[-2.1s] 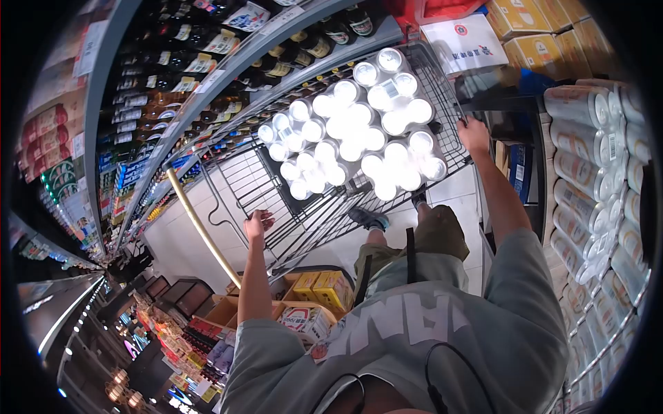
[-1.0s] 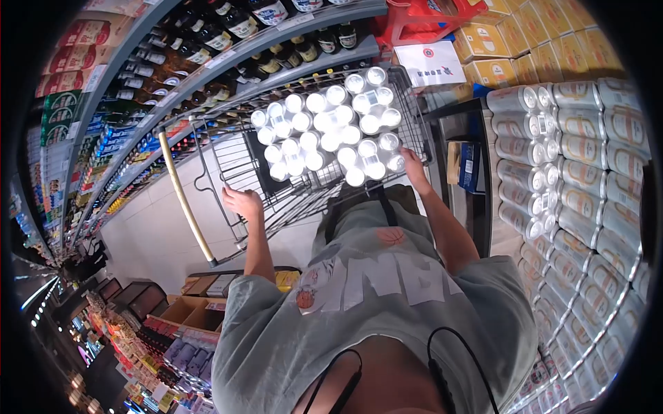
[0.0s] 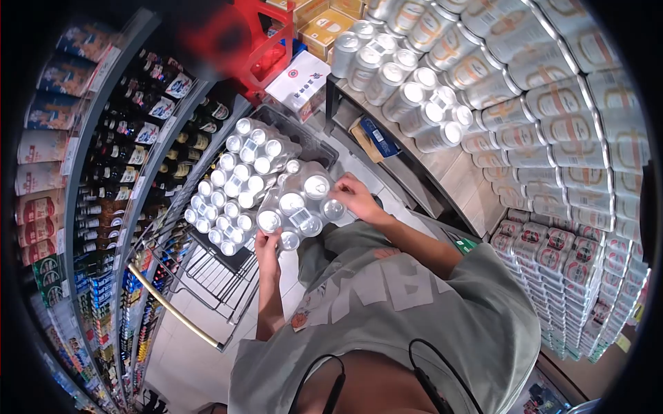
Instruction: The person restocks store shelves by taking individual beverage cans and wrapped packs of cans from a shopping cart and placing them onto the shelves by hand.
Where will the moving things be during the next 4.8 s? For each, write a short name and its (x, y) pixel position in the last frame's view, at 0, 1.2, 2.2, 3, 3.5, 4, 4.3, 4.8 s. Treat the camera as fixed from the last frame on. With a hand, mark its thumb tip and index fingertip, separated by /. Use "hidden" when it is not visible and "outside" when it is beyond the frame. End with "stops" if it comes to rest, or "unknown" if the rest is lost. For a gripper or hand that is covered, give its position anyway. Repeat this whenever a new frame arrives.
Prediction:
wrapped six-pack of silver cans: (299, 207) (474, 174) (475, 164) stops
wrapped six-pack of silver cans: (260, 147) (260, 147) (260, 147) (260, 142) (247, 142) (377, 193) (469, 249) (496, 242)
left hand: (280, 229)/(276, 228) (459, 185)/(443, 162) (366, 220)/(362, 214) (255, 233)/(261, 233) (257, 201)/(266, 197) (349, 180)/(374, 189) (444, 224)/(452, 233) (482, 222)/(484, 227)
right hand: (331, 195)/(337, 195) (499, 201)/(501, 201) (499, 200)/(510, 197) (269, 152)/(280, 160) (256, 131)/(262, 136) (399, 219)/(413, 227) (481, 274)/(485, 283) (508, 260)/(511, 264)

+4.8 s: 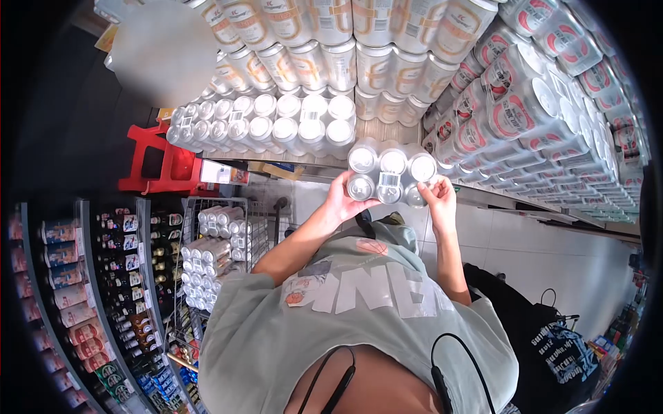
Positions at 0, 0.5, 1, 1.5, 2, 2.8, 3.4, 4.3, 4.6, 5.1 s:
wrapped six-pack of silver cans: (391, 174) (397, 147) (395, 130) (388, 132) stops
wrapped six-pack of silver cans: (205, 255) (205, 255) (205, 255) (205, 255) (205, 255) (202, 258) (184, 260) (358, 149) (406, 127) (411, 123)
left hand: (352, 169)/(371, 170) (357, 147)/(377, 161) (354, 152)/(364, 156) (306, 213)/(312, 209) (238, 249)/(241, 244) (223, 297)/(223, 294) (212, 277)/(214, 272) (309, 128)/(333, 125) (361, 82)/(374, 96) (372, 158)/(354, 113)
right hand: (419, 182)/(430, 182) (427, 182)/(424, 184) (396, 158)/(393, 160) (352, 203)/(351, 201) (253, 227)/(252, 226) (207, 259)/(217, 262) (181, 246)/(182, 245) (412, 192)/(429, 188) (450, 155)/(460, 156) (456, 151)/(459, 145)

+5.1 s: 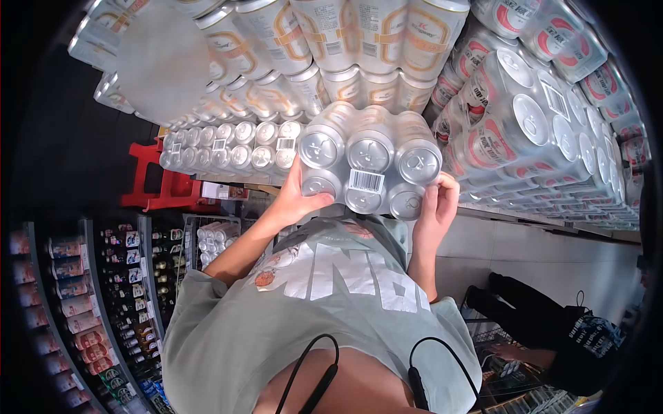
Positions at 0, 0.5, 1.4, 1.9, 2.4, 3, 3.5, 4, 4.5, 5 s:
wrapped six-pack of silver cans: (368, 160) (366, 157) (382, 133) (383, 128) (400, 130) stops
wrapped six-pack of silver cans: (218, 309) (218, 309) (218, 309) (218, 309) (218, 309) (218, 309) (216, 306) (218, 305) (213, 302) (218, 257)
left hand: (332, 197)/(319, 146) (332, 185)/(315, 144) (342, 182)/(328, 147) (344, 178)/(329, 145) (325, 183)/(307, 154) (223, 304)/(222, 302) (214, 322)/(218, 327) (215, 321)/(217, 323) (208, 323)/(207, 325) (188, 282)/(185, 281)
right hand: (426, 186)/(432, 176) (385, 198)/(437, 168) (400, 188)/(411, 185) (399, 181)/(406, 186) (322, 214)/(325, 214) (227, 247)/(229, 250) (211, 300)/(216, 292) (210, 300)/(213, 297) (202, 285)/(202, 284) (231, 268)/(235, 261)

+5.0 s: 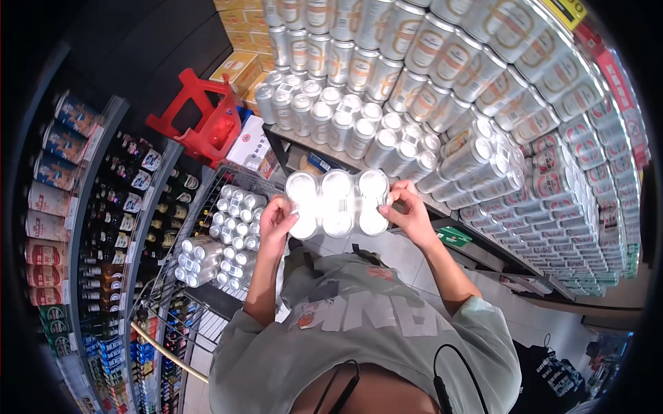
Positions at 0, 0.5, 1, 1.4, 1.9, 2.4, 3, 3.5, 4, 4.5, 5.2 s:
wrapped six-pack of silver cans: (337, 203) (422, 129) (429, 121) (429, 123) (417, 116) stops
wrapped six-pack of silver cans: (197, 261) (197, 261) (197, 261) (197, 261) (197, 261) (197, 261) (197, 261) (197, 261) (193, 263) (190, 263) (188, 214)
wire shopping cart with yellow handle: (212, 271) (212, 271) (212, 271) (212, 271) (212, 271) (212, 271) (212, 271) (220, 284) (215, 286) (213, 279) (224, 276)
left hand: (296, 216)/(287, 215) (386, 112)/(387, 112) (401, 95)/(402, 95) (399, 93)/(400, 96) (346, 194)/(354, 195) (335, 266)/(342, 269) (235, 326)/(221, 322) (203, 340)/(205, 339) stops
right hand: (379, 211)/(387, 206) (469, 142)/(476, 146) (465, 131)/(473, 134) (465, 128)/(473, 131) (468, 129)/(473, 132) (487, 130)/(482, 127) (256, 338)/(249, 334) (208, 300)/(186, 297) (200, 265)/(176, 277) (200, 263)/(176, 276) (203, 209)/(164, 221)

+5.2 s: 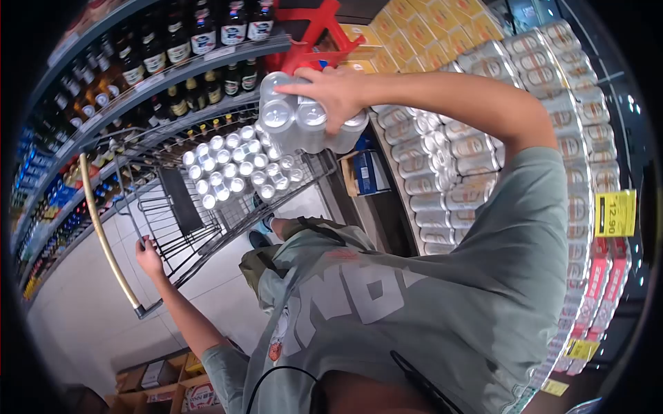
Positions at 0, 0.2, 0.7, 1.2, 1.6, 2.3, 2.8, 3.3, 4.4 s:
wrapped six-pack of silver cans: (310, 112) (396, 108) (457, 150) (454, 152) (451, 175) stops
left hand: (147, 240)/(148, 236) (145, 239)/(147, 236) (146, 245)/(146, 248) stops
right hand: (339, 127)/(282, 90) (426, 125)/(400, 64) (479, 158)/(484, 119) (472, 167)/(481, 129) (397, 137)/(395, 107) (281, 189)/(258, 169) (275, 177)/(255, 171) (272, 180)/(252, 173) (279, 186)/(252, 164)

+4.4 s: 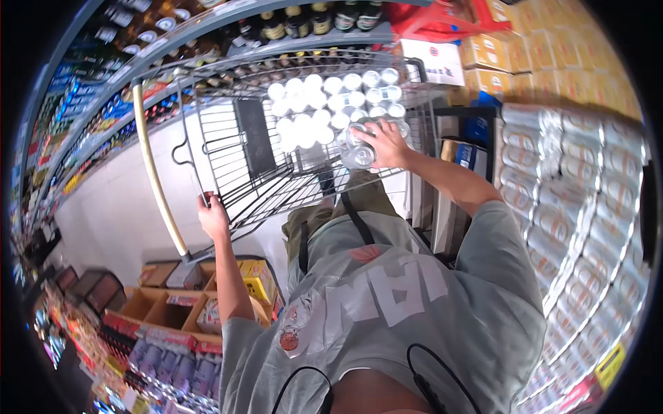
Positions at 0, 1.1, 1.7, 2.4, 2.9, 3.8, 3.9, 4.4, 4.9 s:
wrapped six-pack of silver cans: (373, 144) (565, 297) (599, 151) (572, 138) stops
left hand: (212, 197)/(211, 195) (516, 278)/(525, 261) (586, 139)/(577, 110) (558, 122)/(549, 104) (556, 106)/(556, 107) (502, 140)/(497, 123) (470, 158)/(465, 141) (317, 244)/(314, 232) (238, 192)/(215, 179)
right hand: (375, 163)/(352, 131) (550, 334)/(606, 303) unknown

